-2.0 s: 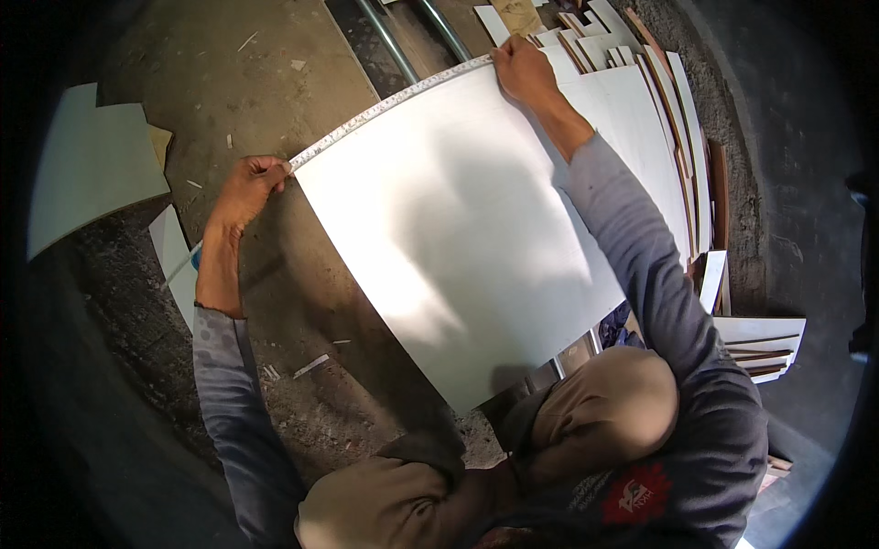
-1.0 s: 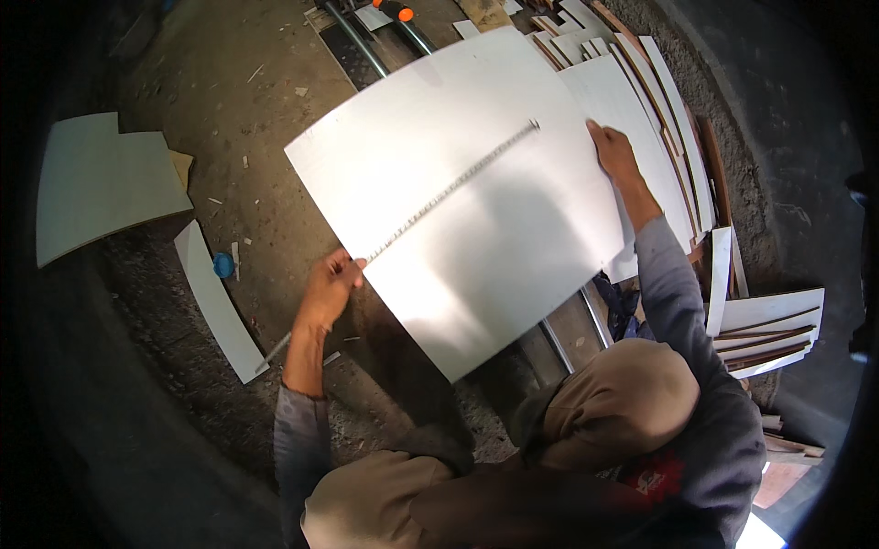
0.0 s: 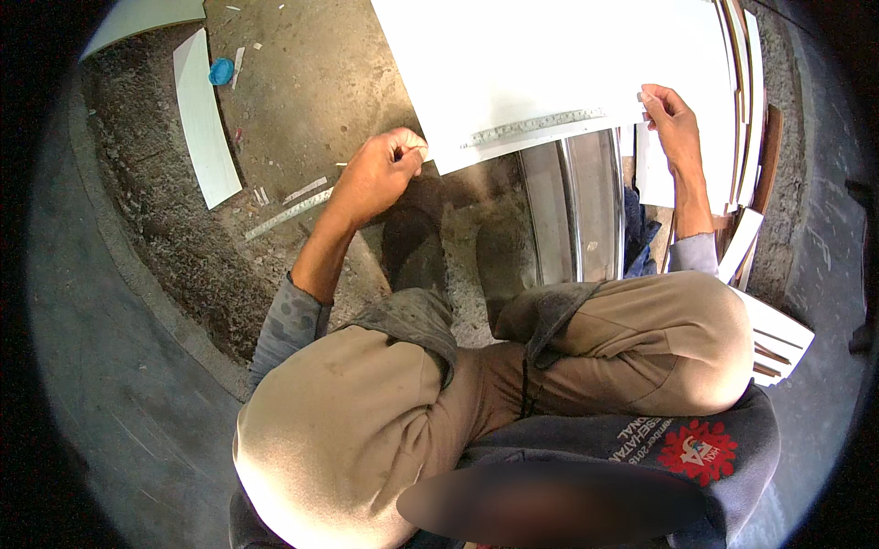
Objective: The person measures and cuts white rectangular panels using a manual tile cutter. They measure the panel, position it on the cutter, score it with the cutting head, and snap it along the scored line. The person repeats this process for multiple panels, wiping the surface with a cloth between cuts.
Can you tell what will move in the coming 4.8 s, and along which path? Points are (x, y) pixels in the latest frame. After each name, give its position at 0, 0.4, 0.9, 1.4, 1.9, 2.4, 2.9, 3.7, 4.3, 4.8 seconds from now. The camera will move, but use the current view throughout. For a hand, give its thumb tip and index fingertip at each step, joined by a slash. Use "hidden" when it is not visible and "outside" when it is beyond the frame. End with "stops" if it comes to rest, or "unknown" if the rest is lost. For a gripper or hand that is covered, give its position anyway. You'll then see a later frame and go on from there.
measuring tape strip: (460, 144) (460, 146) (463, 146) (456, 145) (455, 145) (455, 146) (454, 148) (468, 161) (184, 150) (213, 164)
left hand: (420, 153)/(418, 159) (420, 155)/(421, 158) (420, 153)/(422, 160) (420, 154)/(419, 163) (416, 154)/(416, 165) (416, 154)/(415, 166) (417, 155)/(416, 165) (404, 174)/(404, 182) (174, 160)/(178, 154) (288, 117)/(266, 100)
right hand: (645, 92)/(643, 93) (647, 98)/(652, 110) (650, 102)/(650, 108) (652, 104)/(653, 106) (651, 104)/(651, 111) (653, 105)/(652, 114) (650, 103)/(652, 111) (702, 137)/(681, 129) (698, 70)/(693, 69) (670, 21)/(677, 14)

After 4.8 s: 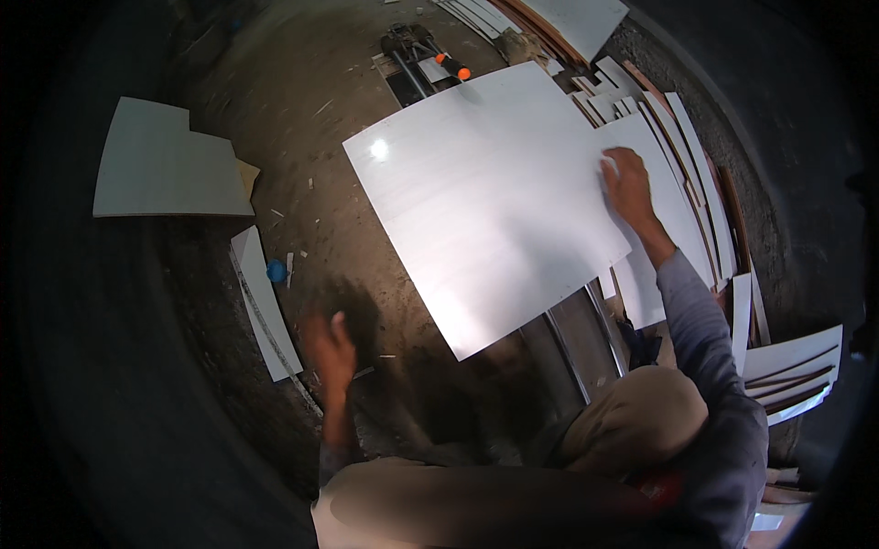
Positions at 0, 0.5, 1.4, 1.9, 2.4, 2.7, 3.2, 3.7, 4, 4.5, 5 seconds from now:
large white tile: (492, 199) (492, 199) (492, 199) (492, 199) (492, 199) (446, 237) (381, 266) (385, 246) (382, 240) (403, 247) (430, 217)
left hand: (338, 318)/(318, 302) (385, 222)/(363, 202) (392, 223)/(368, 205) (380, 218)/(367, 202) (389, 241)/(411, 243) (326, 298)/(341, 293) (262, 326)/(276, 323) (270, 267)/(284, 272) (270, 264)/(285, 267) (288, 277)/(300, 280) (316, 253)/(327, 255)
right hand: (605, 164)/(609, 153) (483, 57)/(482, 54) (478, 83)/(470, 59) (586, 67)/(612, 57) (630, 169)/(625, 181) (589, 209)/(576, 221) (504, 248)/(502, 240) (488, 260)/(499, 244) (490, 297)/(499, 251) (569, 216)/(556, 229) (584, 191)/(562, 214)

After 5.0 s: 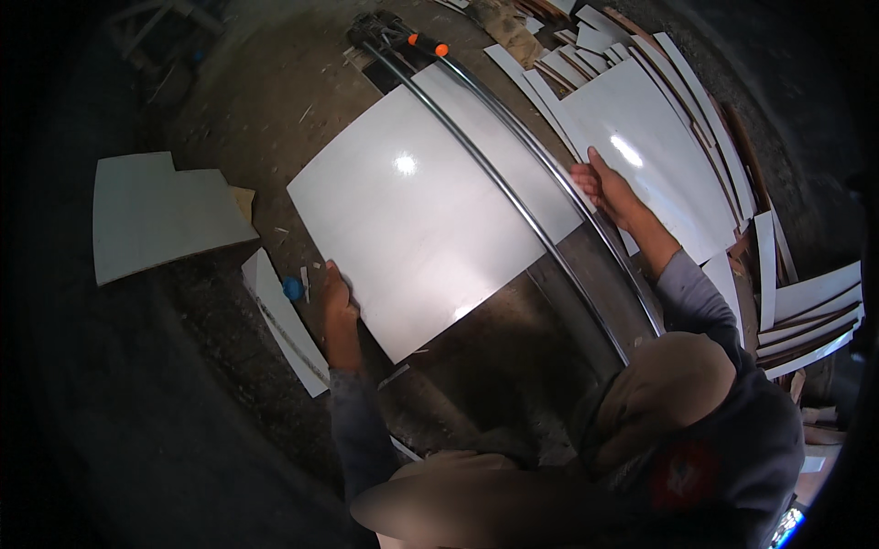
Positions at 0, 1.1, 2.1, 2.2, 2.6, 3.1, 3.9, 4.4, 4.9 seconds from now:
large white tile: (437, 203) (435, 144) (433, 147) (432, 149) (429, 149) (422, 146) stops
left hand: (329, 261)/(341, 260) (333, 193)/(343, 202) (349, 221)/(356, 218) (355, 228)/(357, 223) (344, 227)/(345, 220) (349, 228)/(348, 220) (344, 226)/(340, 218) stops
right hand: (590, 149)/(572, 175) (555, 89)/(551, 107) (542, 122)/(548, 104) (542, 123)/(549, 106) (537, 130)/(545, 113) stops

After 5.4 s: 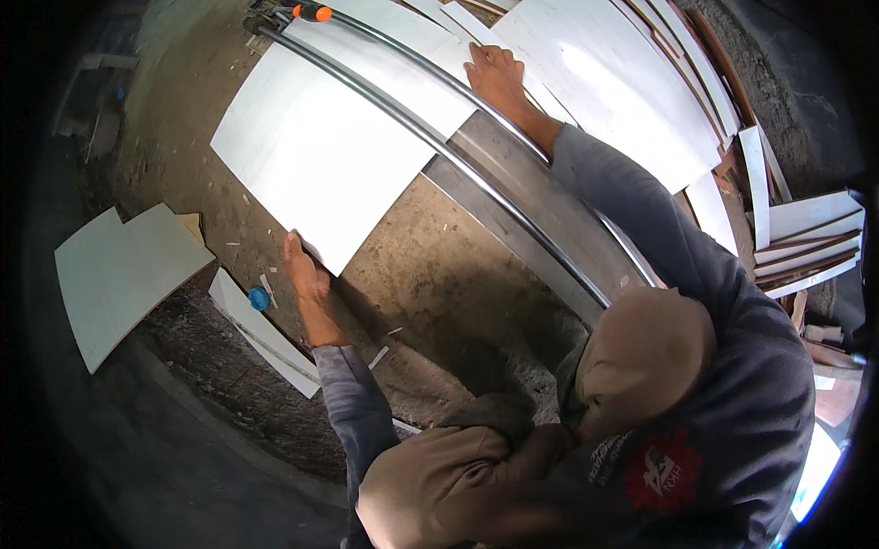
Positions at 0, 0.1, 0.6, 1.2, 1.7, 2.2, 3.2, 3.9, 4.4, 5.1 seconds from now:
tile cutter head with orange and black handle: (297, 11) (297, 11) (297, 11) (297, 11) outside (463, 87) (547, 176) (550, 187) (546, 188) (352, 41)
left hand: (294, 234)/(294, 224) (294, 233)/(291, 224) (296, 234)/(291, 226) (299, 228)/(299, 219) (294, 227)/(304, 217) (291, 222)/(303, 217) (409, 40)/(396, 58) (326, 228)/(307, 241) (330, 231)/(313, 243) (335, 234)/(320, 243)
right hand: (467, 68)/(473, 48) (466, 68)/(472, 46) (469, 63)/(472, 45) (455, 32)/(460, 15) outside (527, 101)/(525, 80) (579, 209)/(580, 179) (569, 216)/(569, 189) (567, 219)/(567, 191) (366, 51)/(358, 33)

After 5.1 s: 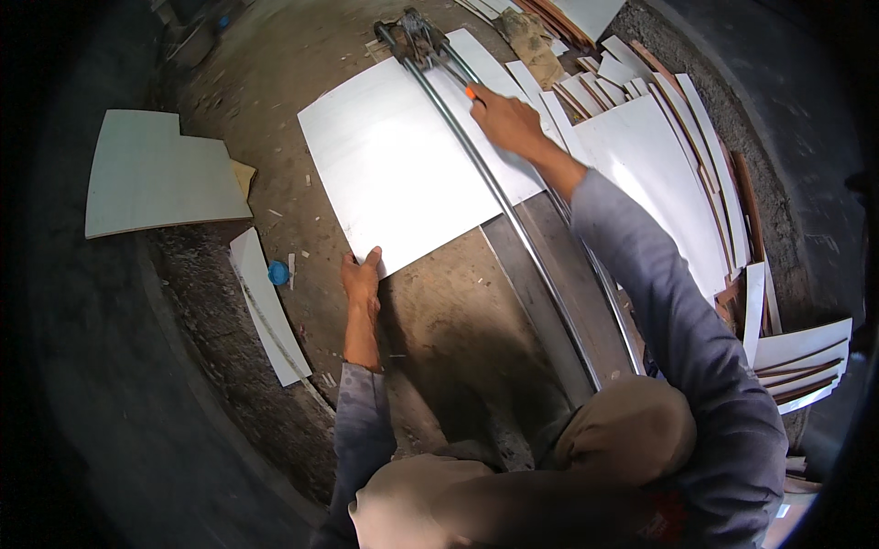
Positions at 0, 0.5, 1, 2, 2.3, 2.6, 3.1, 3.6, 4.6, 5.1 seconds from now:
tile cutter head with orange and black handle: (470, 91) (445, 62) (444, 58) (521, 156) (576, 255) (581, 269) stops
right hand: (480, 105)/(476, 86) (451, 71)/(449, 57) (452, 71)/(448, 54) (537, 184)/(531, 154) (590, 284)/(587, 248) (594, 301)/(592, 263) stops

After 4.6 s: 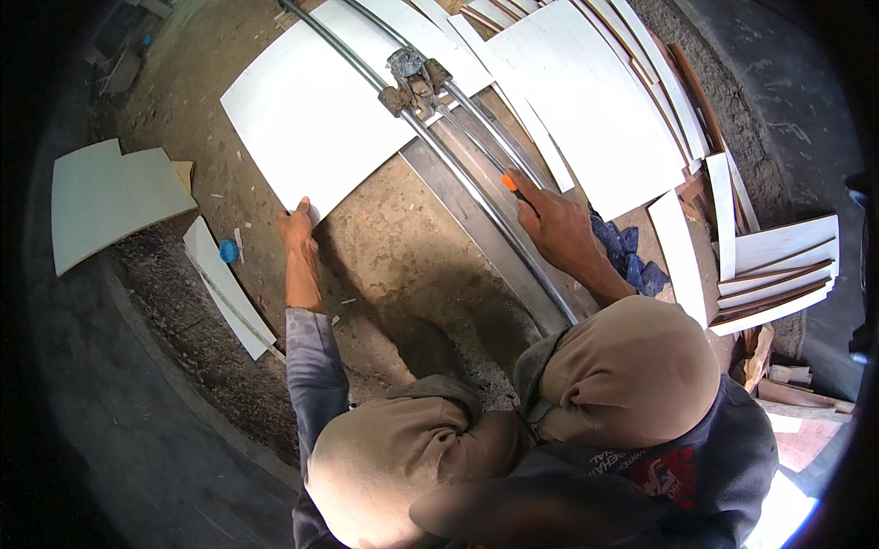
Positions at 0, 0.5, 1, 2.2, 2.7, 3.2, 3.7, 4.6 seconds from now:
tile cutter head with orange and black handle: (508, 180) (507, 179) (498, 168) (449, 104) (347, 14) (341, 10) (340, 10) (350, 15)
right hand: (524, 209)/(516, 171) (524, 206)/(515, 168) (514, 193)/(507, 154) (466, 124)/(456, 92) (356, 21)/(354, 11) (350, 16)/(350, 8) (346, 17)/(346, 5) (360, 22)/(358, 11)

